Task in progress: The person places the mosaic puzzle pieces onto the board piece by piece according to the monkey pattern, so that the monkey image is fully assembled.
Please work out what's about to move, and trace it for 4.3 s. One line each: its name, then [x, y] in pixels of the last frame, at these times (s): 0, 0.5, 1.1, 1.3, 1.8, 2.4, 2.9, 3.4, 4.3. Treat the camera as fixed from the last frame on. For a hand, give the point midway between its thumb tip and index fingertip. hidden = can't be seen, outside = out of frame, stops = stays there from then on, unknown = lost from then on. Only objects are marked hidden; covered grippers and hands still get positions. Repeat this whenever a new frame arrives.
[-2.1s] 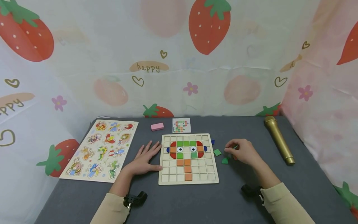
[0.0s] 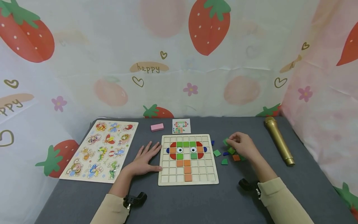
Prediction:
green square tile: [226, 142] [214, 143] [198, 150] [193, 153] [183, 164] [179, 171] stops
right hand: [223, 139] [212, 140] [197, 148] [192, 150] [181, 159] [177, 165] [186, 157] [203, 150] [212, 151]

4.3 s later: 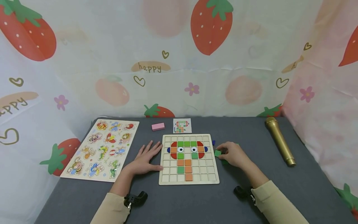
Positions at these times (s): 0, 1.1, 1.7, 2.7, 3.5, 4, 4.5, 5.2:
green square tile: [218, 153] [194, 163] [181, 175] stops
green quarter-circle tile: [226, 161] [226, 161] [226, 161] [226, 161] [226, 161] [224, 161] [212, 157] [196, 168]
right hand: [213, 151] [192, 159] [180, 169] [191, 164] [217, 156] [219, 159] [206, 155] [192, 163]

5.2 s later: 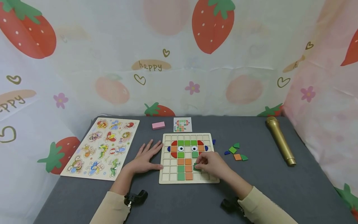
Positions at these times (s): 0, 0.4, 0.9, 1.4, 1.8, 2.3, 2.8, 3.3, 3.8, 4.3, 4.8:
lime green square tile: [233, 150] [233, 150] [233, 150] [233, 150] [233, 150] [232, 149] [229, 147] [217, 148] [200, 155] [187, 160] [177, 166]
right hand: [192, 163] [192, 164] [203, 155] [214, 150] [222, 147] [227, 147] [223, 146] [212, 147] [196, 152] [185, 156] [175, 161]

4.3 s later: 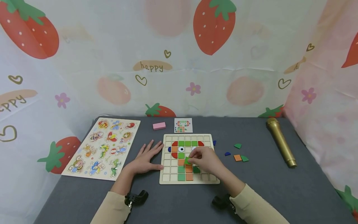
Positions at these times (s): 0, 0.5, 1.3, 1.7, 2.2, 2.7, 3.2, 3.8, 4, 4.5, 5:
lime green square tile: [188, 161] [178, 166] [174, 169] stops
green quarter-circle tile: [238, 146] [238, 146] [238, 146] [238, 146] [238, 146] [238, 146] [237, 146] [233, 145] [228, 144] [214, 147] [198, 152]
right hand: [186, 157] [176, 162] [173, 163] [184, 155] [201, 149] [219, 142] [229, 141] [226, 144] [221, 143] [210, 143] [196, 148]

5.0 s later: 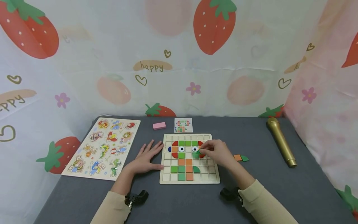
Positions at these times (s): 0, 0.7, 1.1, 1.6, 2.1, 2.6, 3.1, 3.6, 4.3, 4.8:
green quarter-circle tile: [199, 152] [177, 161] [175, 162] stops
orange square tile: [238, 157] [238, 157] [238, 157] [238, 157] [238, 157] [238, 158] [238, 158] [238, 158] [232, 153] [222, 150]
right hand: [196, 148] [176, 156] [173, 157] [174, 157] [188, 154] [209, 151] [224, 150] [230, 154] [225, 152] [216, 149]

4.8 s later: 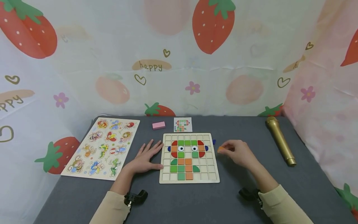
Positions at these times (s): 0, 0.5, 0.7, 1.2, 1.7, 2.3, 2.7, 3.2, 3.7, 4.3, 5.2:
orange square tile: [222, 149] [208, 152] [200, 154] [184, 161] [176, 168] [173, 176] stops
right hand: [215, 148] [202, 150] [196, 151] [182, 158] [174, 164] [171, 171] [172, 171] [178, 168] [197, 157] [218, 153] [235, 156]

